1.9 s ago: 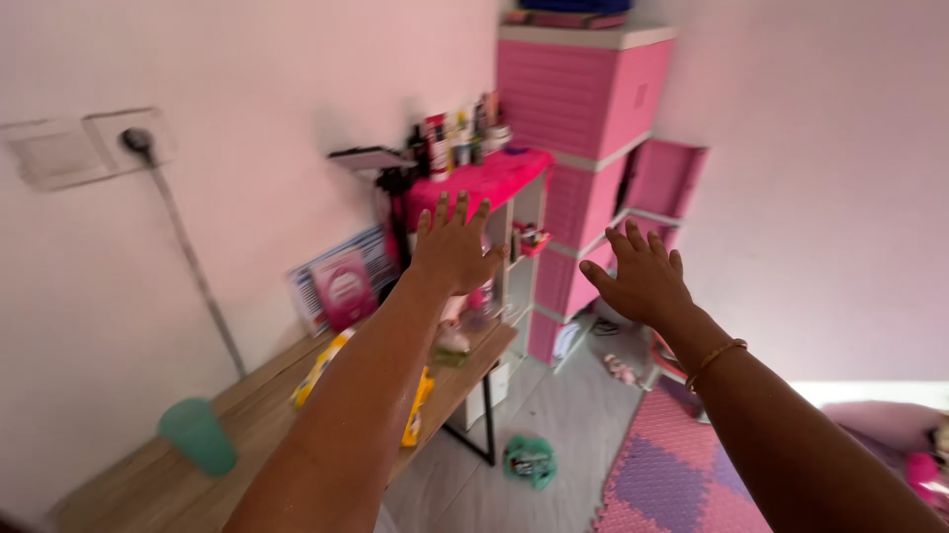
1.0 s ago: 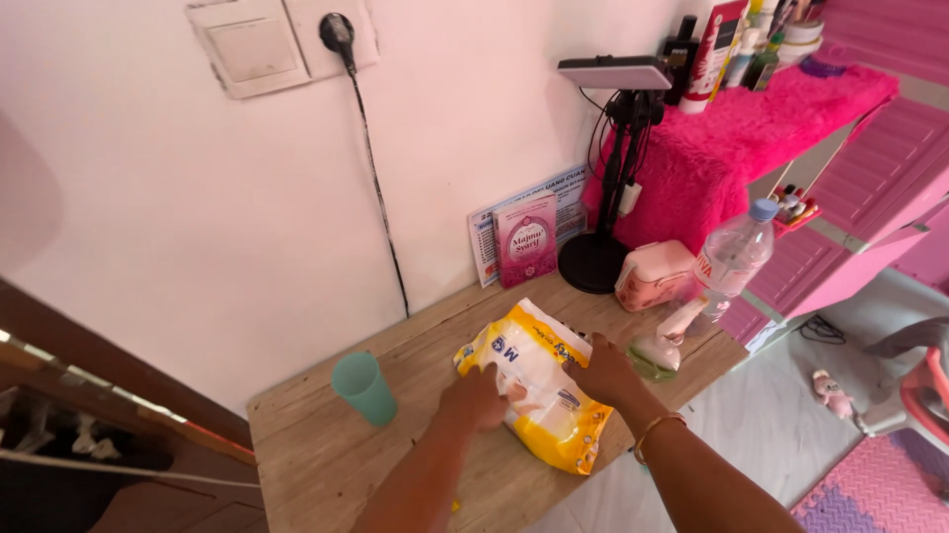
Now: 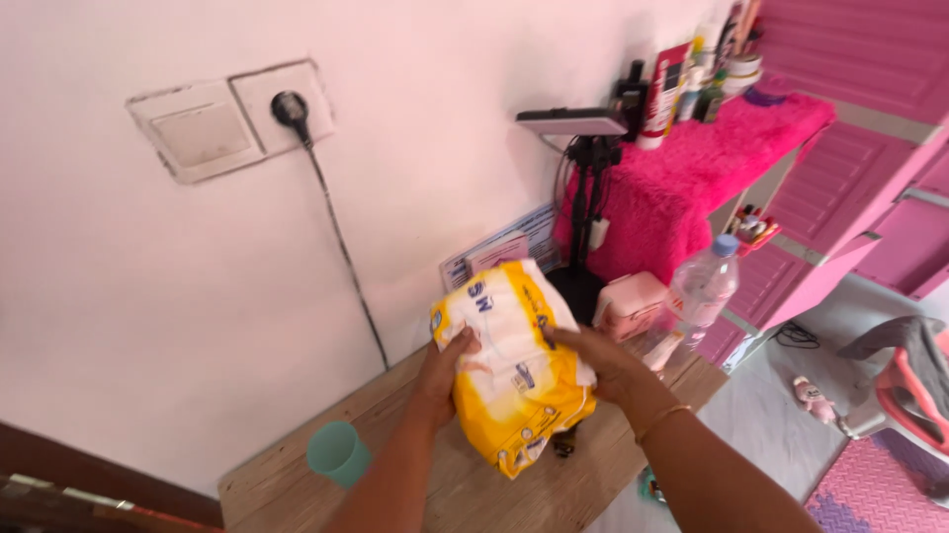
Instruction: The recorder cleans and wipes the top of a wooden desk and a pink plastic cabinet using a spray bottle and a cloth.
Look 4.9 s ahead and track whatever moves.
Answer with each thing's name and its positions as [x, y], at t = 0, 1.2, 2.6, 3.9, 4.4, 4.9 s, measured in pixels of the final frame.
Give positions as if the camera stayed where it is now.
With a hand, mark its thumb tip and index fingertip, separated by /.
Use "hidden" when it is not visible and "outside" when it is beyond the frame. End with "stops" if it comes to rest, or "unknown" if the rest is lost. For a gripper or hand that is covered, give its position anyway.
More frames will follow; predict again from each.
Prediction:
yellow and white diaper pack: [512, 363] outside outside outside hidden hidden
left hand: [470, 331]/[473, 333] outside outside outside [761, 167]/[692, 148] [681, 388]/[630, 403]
right hand: [546, 330]/[531, 336] outside outside outside [761, 130]/[732, 95] [670, 336]/[636, 330]

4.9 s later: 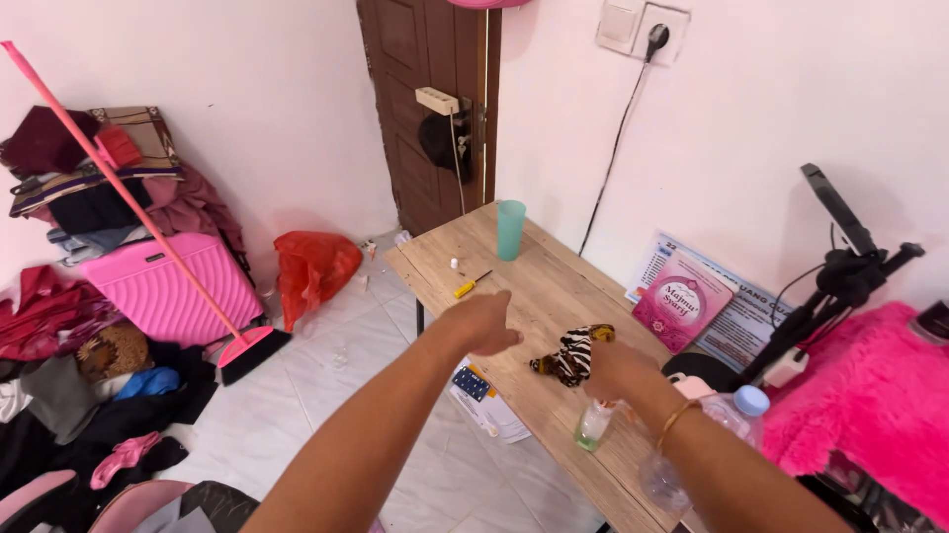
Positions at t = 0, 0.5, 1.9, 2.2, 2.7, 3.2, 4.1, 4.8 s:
small white scrap of trash: [454, 264] [454, 264] hidden [433, 237] [310, 212] [261, 202] hidden hidden
left hand: [521, 338]/[504, 301] [530, 373]/[514, 348] [456, 270]/[464, 264] [437, 250]/[438, 248] [321, 226]/[319, 229] [249, 216]/[251, 221] [231, 201]/[233, 207] [320, 180]/[321, 187]
right hand: [594, 387]/[598, 365] [596, 382]/[597, 373] [469, 277]/[468, 278] [454, 254]/[455, 252] [323, 224]/[323, 226] [273, 214]/[276, 215] [284, 206]/[291, 209] [359, 189]/[371, 196]

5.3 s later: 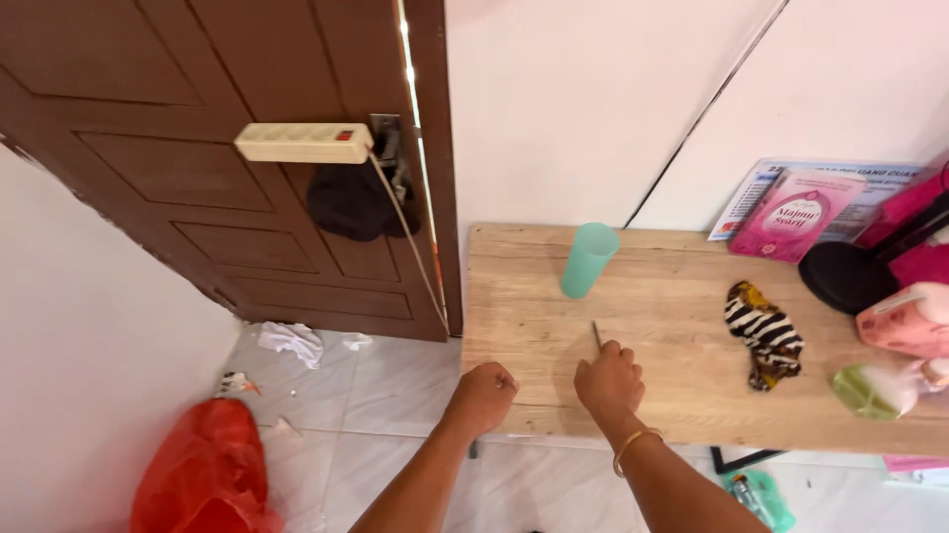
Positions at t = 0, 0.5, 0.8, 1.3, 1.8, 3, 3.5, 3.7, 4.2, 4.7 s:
yellow-handled screwdriver: [598, 339] [517, 324] [440, 364] outside hidden hidden hidden hidden hidden hidden
left hand: [513, 384]/[509, 387] [441, 399]/[437, 398] [303, 524]/[299, 524] outside unknown
right hand: [580, 362]/[600, 350] [525, 354]/[526, 335] [450, 373]/[443, 355] outside unknown

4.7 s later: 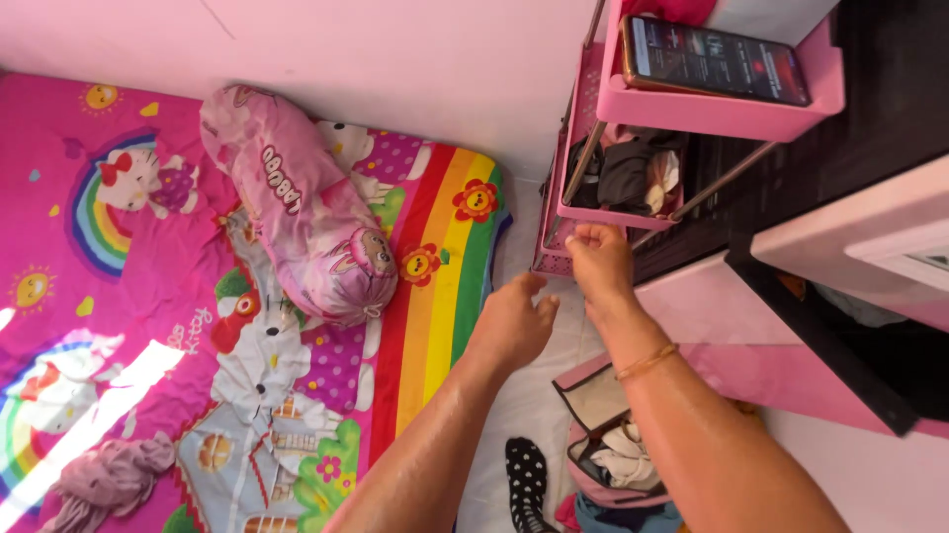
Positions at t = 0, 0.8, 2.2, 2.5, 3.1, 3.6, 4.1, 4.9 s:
smartphone in tan case: [715, 62] [693, 54] hidden hidden [695, 51] [890, 123] hidden hidden
left hand: [552, 299]/[537, 284] [532, 226]/[496, 190] [537, 169]/[509, 139] [534, 171]/[503, 139] [508, 182]/[478, 149] [136, 398]/[103, 353] unknown
right hand: [569, 240]/[575, 233] [717, 81]/[760, 46] [641, 40]/[648, 36] [662, 17]/outside outside [167, 276]/[162, 274] unknown

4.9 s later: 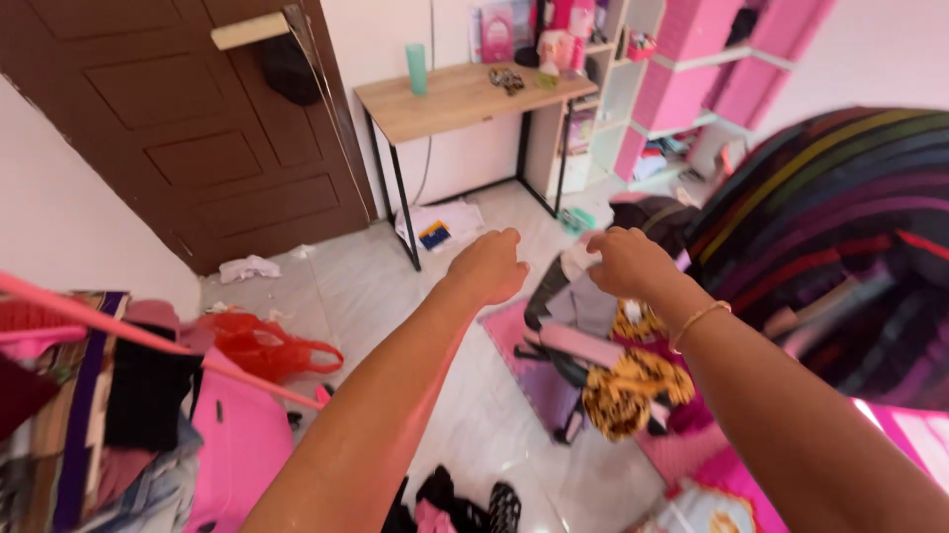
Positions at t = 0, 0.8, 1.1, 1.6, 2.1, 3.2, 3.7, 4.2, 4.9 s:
teal plastic cup: [417, 68] [417, 68] [417, 68] [420, 56] [439, 71] [543, 34] stops
animal-print cloth: [506, 80] [506, 80] [506, 80] [506, 80] [506, 80] [506, 80] [493, 80] [394, 112] [431, 85]
small spray bottle with green base: [547, 71] [547, 71] [547, 71] [547, 71] [547, 71] [547, 71] [539, 82] [470, 99] [522, 100]
left hand: [523, 265]/[511, 243] [464, 91]/[456, 88] [462, 79]/[457, 76] [435, 54]/[412, 37] [447, 47]/[433, 37] [531, 22]/[521, 5] [492, 81]/[486, 77] [385, 106]/[373, 111] [430, 80]/[414, 81]
right hand: [592, 269]/[589, 249] [510, 102]/[517, 85] [506, 88]/[516, 76] [505, 72]/[513, 78] [509, 55]/[515, 58] [563, 61]/[577, 57] [535, 52]/[534, 44] [449, 65]/[451, 69] [504, 65]/[505, 71]

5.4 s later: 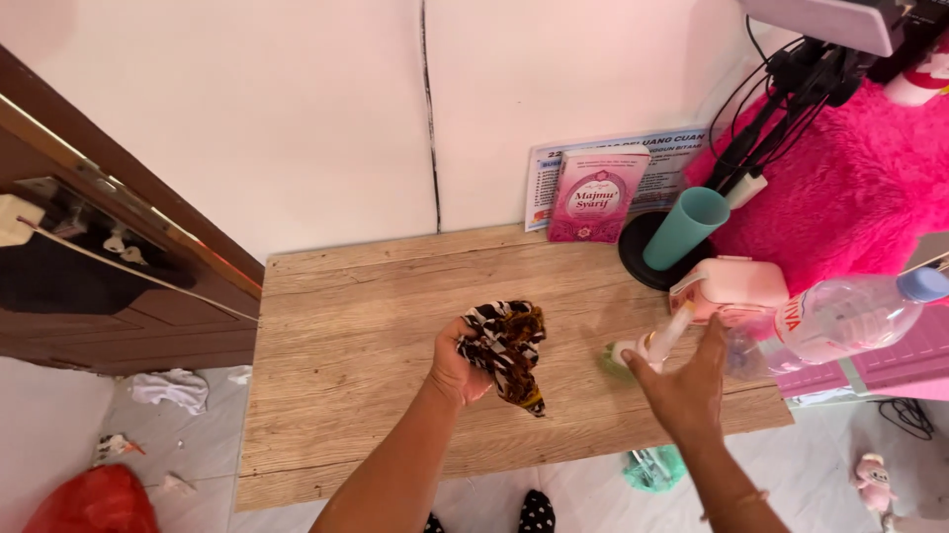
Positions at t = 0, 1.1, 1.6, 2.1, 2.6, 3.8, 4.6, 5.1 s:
animal-print cloth: [506, 349] [526, 369] [511, 378] [502, 367] [427, 296] [268, 433] [398, 313] [363, 403]
left hand: [474, 326]/[510, 316] [516, 360]/[507, 361] [479, 362]/[452, 338] [358, 401]/[323, 384] [283, 425]/[246, 411] [191, 455]/[203, 433] [227, 423]/[244, 407] [270, 421]/[240, 408]
right hand: [630, 352]/[704, 315] [534, 345]/[530, 327] [574, 341]/[576, 319] [470, 363]/[517, 337] [386, 301]/[426, 265] [255, 496]/[239, 460] [360, 324]/[384, 288] [342, 439]/[343, 388]

